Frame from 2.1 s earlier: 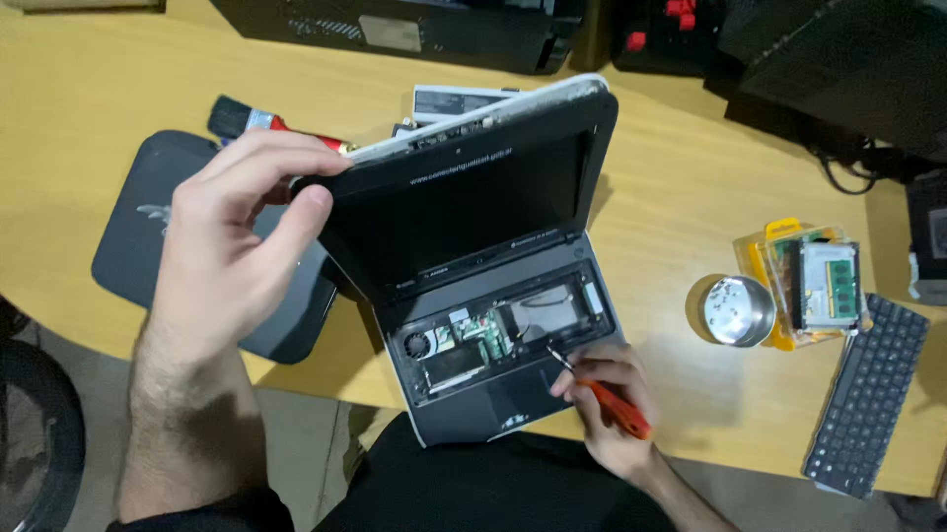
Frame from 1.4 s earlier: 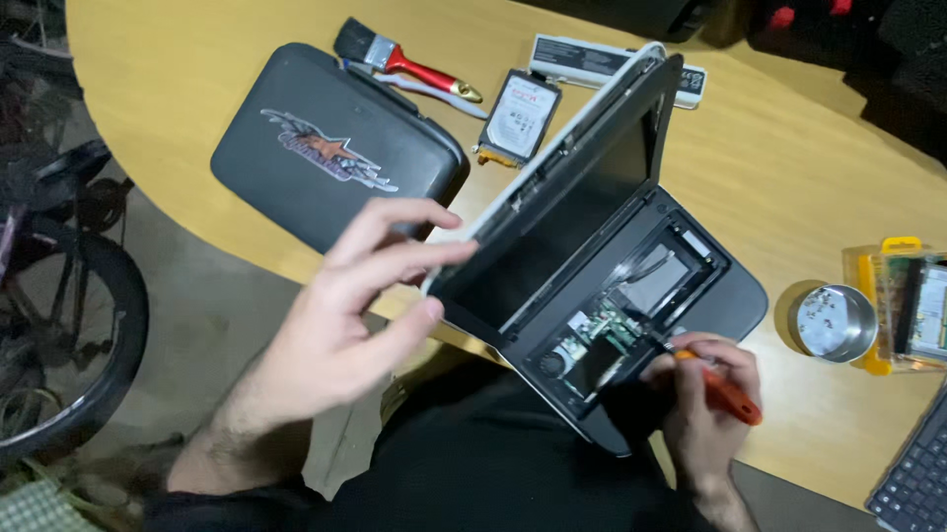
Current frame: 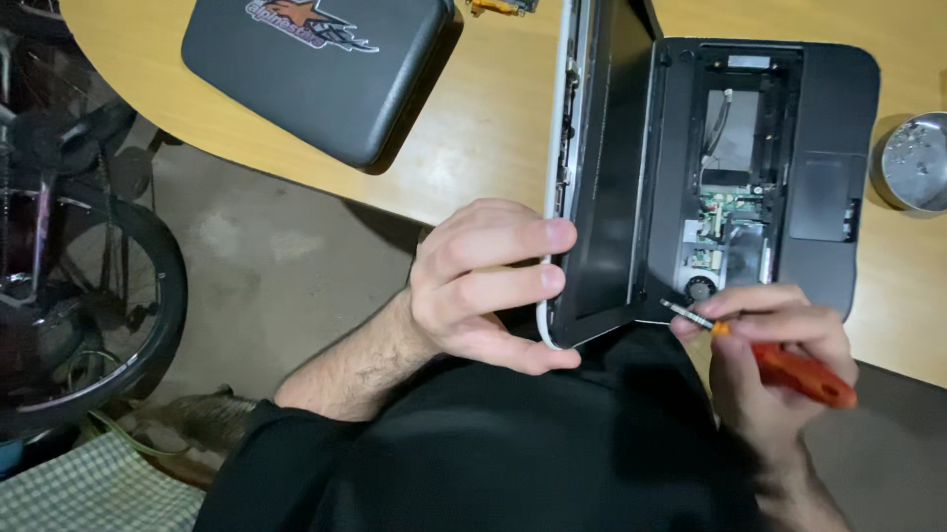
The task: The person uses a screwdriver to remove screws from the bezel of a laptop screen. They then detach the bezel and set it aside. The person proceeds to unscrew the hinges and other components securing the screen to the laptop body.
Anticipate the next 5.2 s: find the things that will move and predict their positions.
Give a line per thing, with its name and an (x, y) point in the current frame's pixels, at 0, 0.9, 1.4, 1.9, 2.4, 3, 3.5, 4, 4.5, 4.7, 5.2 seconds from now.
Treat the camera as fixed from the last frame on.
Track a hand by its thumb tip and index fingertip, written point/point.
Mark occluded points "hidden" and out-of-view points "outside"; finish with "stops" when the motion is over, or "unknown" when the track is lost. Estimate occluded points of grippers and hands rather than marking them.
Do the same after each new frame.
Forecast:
small open laptop: (673, 185) (687, 178) (685, 176) (682, 176) (701, 175) (704, 170) (706, 170) (705, 174) (704, 176) (707, 176) (712, 182)
red and orange screwdriver: (772, 359) (695, 443) (660, 466) (678, 456) (693, 422) (683, 406) (677, 401) (679, 400) (681, 404) (701, 394) (743, 362)
black screen bezel: (584, 140) (601, 153) (600, 151) (597, 149) (600, 123) (584, 121) (585, 121) (584, 122) (581, 113) (583, 108) (584, 104)
left hand: (581, 354)/(553, 278) (587, 354)/(561, 280) (583, 353)/(561, 284) (578, 355)/(552, 279) (583, 342)/(554, 267) (571, 334)/(537, 271) (569, 324)/(543, 266) (570, 323)/(538, 267) (567, 324)/(534, 271) (564, 316)/(531, 262) (581, 324)/(531, 265)
right hand: (716, 326)/(741, 328) (607, 424)/(657, 404) (607, 436)/(613, 433) (613, 429)/(609, 386) (609, 403)/(641, 379) (606, 384)/(645, 380) (609, 370)/(631, 374) (607, 369)/(636, 368) (616, 376)/(641, 377) (643, 352)/(654, 355) (675, 367)/(700, 351)

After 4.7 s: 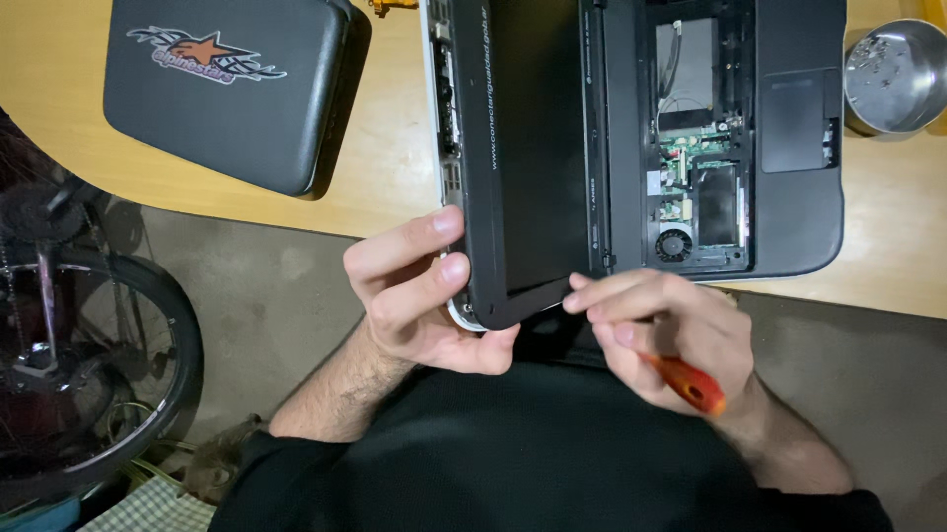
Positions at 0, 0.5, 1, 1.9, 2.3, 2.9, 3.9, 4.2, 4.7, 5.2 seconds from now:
small open laptop: (624, 140) (634, 145) (629, 150) (636, 166) stops
red and orange screwdriver: (666, 369) (707, 328) (893, 279) (690, 352) (650, 357) (649, 384) (659, 356) (661, 359) (655, 372) (675, 346)
black screen bezel: (479, 92) (480, 86) (473, 89) (463, 107) (460, 110) (467, 110) (457, 105) (456, 104) (456, 104) (445, 103)
left hand: (512, 311)/(451, 266) (532, 315)/(451, 270) (523, 321)/(441, 275) (498, 326)/(446, 319) (503, 340)/(460, 338) (505, 335)/(462, 335) (502, 337)/(449, 342) (500, 338)/(450, 341) (502, 340)/(442, 351) (499, 330)/(435, 346)
right hand: (605, 333)/(611, 337) (640, 343)/(662, 322) (869, 255)/(887, 252) (641, 356)/(637, 336) (570, 360)/(607, 347) (570, 375)/(591, 366) (591, 355)/(616, 343) (590, 363)/(611, 350) (595, 361)/(616, 359) (613, 355)/(628, 338)

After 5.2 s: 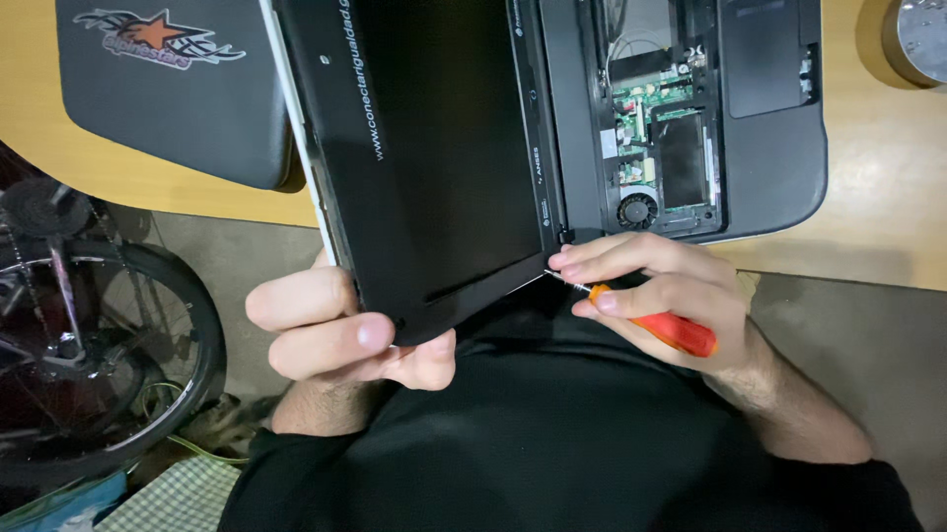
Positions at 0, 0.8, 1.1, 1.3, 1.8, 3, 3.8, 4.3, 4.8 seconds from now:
small open laptop: (573, 118) (575, 119) (579, 120) (578, 118) (577, 115) (457, 73) (489, 71) (540, 62) (551, 90)
red and orange screwdriver: (644, 316) (647, 271) (642, 284) (636, 313) (660, 334) outside (799, 178) (797, 54) (783, 65)
black screen bezel: (343, 62) (335, 63) (336, 58) (334, 57) (336, 59) outside (466, 24) (540, 3) outside
left hand: (433, 314)/(365, 335) (385, 302)/(376, 334) (425, 306)/(359, 332) (427, 317)/(356, 334) (431, 314)/(358, 322) (422, 212)/(329, 178) (417, 154)/(315, 74) (424, 95)/(357, 6) (450, 144)/(368, 34)
right hand: (581, 328)/(591, 311) (582, 312)/(590, 293) (576, 313)/(584, 304) (569, 325)/(568, 308) (587, 327)/(616, 316) outside (723, 190)/(716, 193) (745, 48)/outside (746, 65)/outside

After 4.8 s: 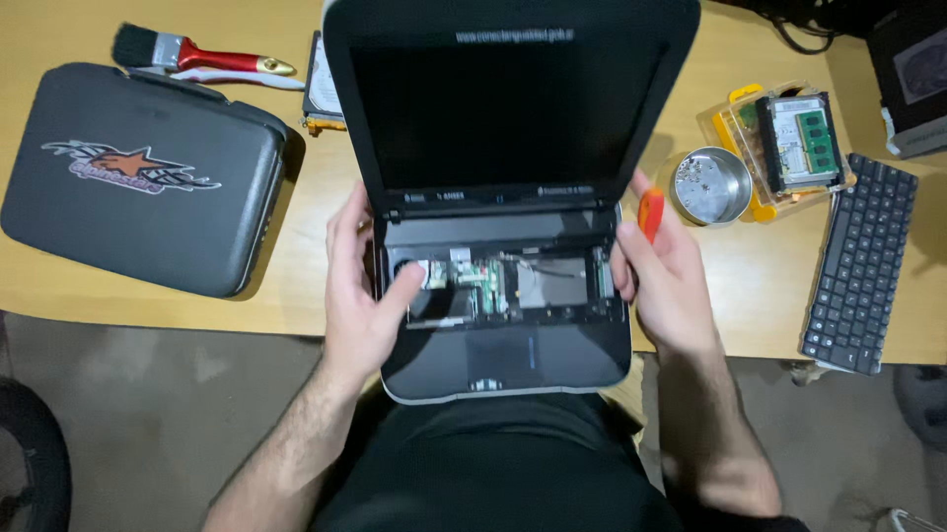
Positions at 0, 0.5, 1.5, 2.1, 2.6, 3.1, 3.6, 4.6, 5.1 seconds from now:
small open laptop: (500, 232) (508, 285) stops
red and orange screwdriver: (647, 225) (659, 287) (674, 268) (718, 217) (699, 240) (687, 255) (688, 256) (676, 265) (685, 268)
black screen bezel: (513, 33) (542, 110) (537, 136) (534, 137) (535, 142) (534, 137) (544, 120) (547, 135) (548, 128)
left hand: (424, 269)/(359, 187) (433, 311)/(370, 226) (397, 255)/(369, 236) (393, 252)/(367, 233) (393, 254)/(368, 237) (393, 256)/(369, 243) (424, 267)/(412, 243) (419, 274)/(399, 238) (431, 273)/(414, 253)
right hand: (625, 223)/(633, 173) (639, 288)/(657, 223) (651, 270)/(690, 196) (685, 224)/(680, 196) (661, 235)/(673, 217) (629, 259)/(658, 251) (633, 254)/(663, 259) (624, 265)/(671, 244) (656, 256)/(679, 250)

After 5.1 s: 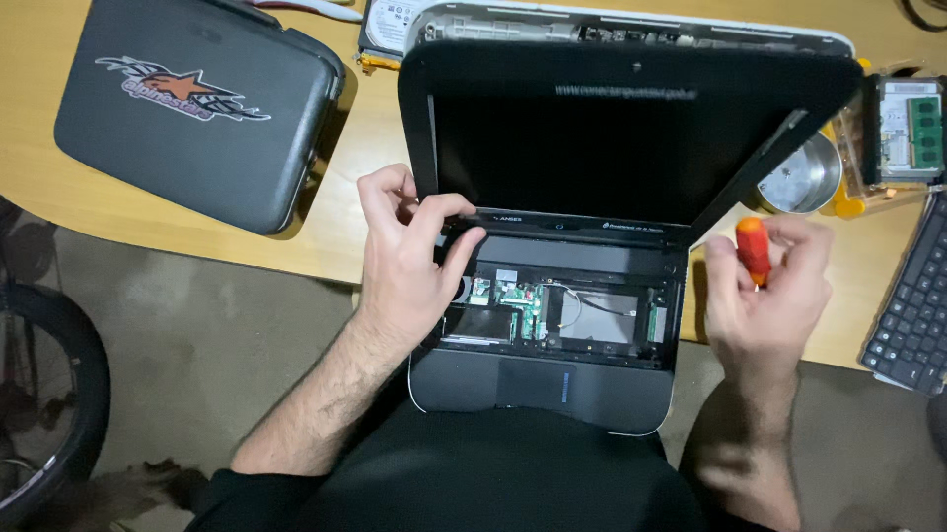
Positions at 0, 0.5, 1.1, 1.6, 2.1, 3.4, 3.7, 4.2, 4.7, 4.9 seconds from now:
small open laptop: (559, 254) (533, 258) (486, 267) (485, 266) (485, 261) (526, 265) (537, 260) (553, 248) stops
red and orange screwdriver: (755, 254) (566, 216) (491, 176) (500, 178) (485, 195) (639, 185) (651, 212) (820, 280) (713, 227) (713, 227)
black screen bezel: (629, 81) (627, 75) (638, 83) (641, 81) (639, 84) (652, 92) (647, 96) (640, 140) (636, 86) (636, 83)
left hand: (477, 230)/(464, 207) (476, 227)/(461, 207) (469, 232)/(453, 209) (469, 232)/(453, 210) (470, 230)/(454, 210) (477, 232)/(460, 208) (475, 230)/(462, 208) (457, 222)/(456, 214) (433, 209)/(418, 175) (432, 203)/(408, 166)
right hand: (724, 238)/(752, 234) (544, 232)/(621, 170) (484, 192)/(510, 152) (499, 186)/(509, 147) (484, 199)/(487, 176) (632, 185)/(664, 153) (636, 213)/(681, 197) (824, 280)/(933, 247) (739, 226)/(756, 203) (705, 229)/(759, 189)

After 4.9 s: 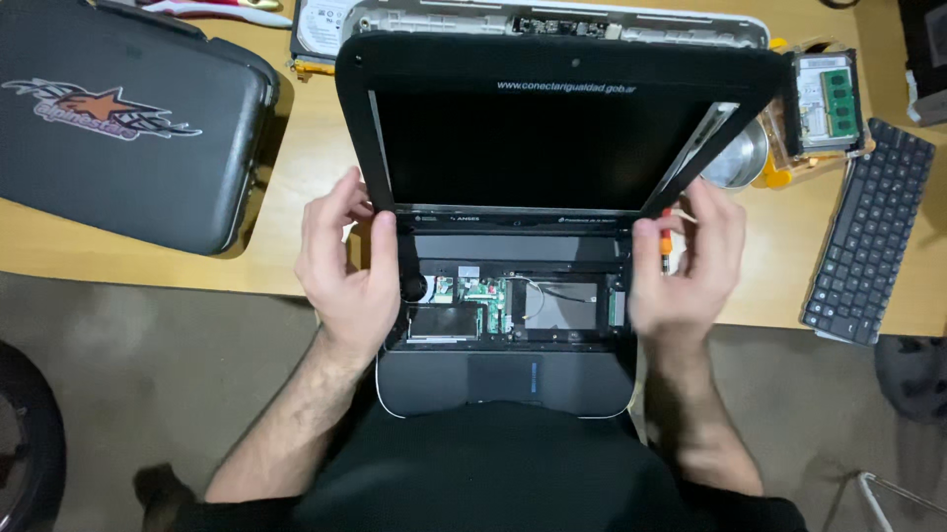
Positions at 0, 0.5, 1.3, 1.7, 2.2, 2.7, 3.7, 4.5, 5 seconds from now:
black screen bezel: (570, 77) (558, 47) (523, 39) (550, 93) (547, 481) (523, 423) (529, 426) (567, 142) (676, 106)
left hand: (381, 210)/(352, 174) (387, 216)/(352, 169) (396, 218)/(355, 159) (380, 226)/(335, 175) (385, 337)/(375, 332) (401, 297)/(372, 319) (383, 295)/(378, 328) (408, 281)/(396, 266) (441, 285)/(435, 246)
right hand: (649, 213)/(694, 172) (622, 219)/(688, 158) (627, 227)/(686, 167) (641, 229)/(701, 185) (683, 326)/(708, 328) (658, 294)/(690, 307) (654, 294)/(689, 302) (677, 306)/(688, 251) (706, 334)/(709, 300)

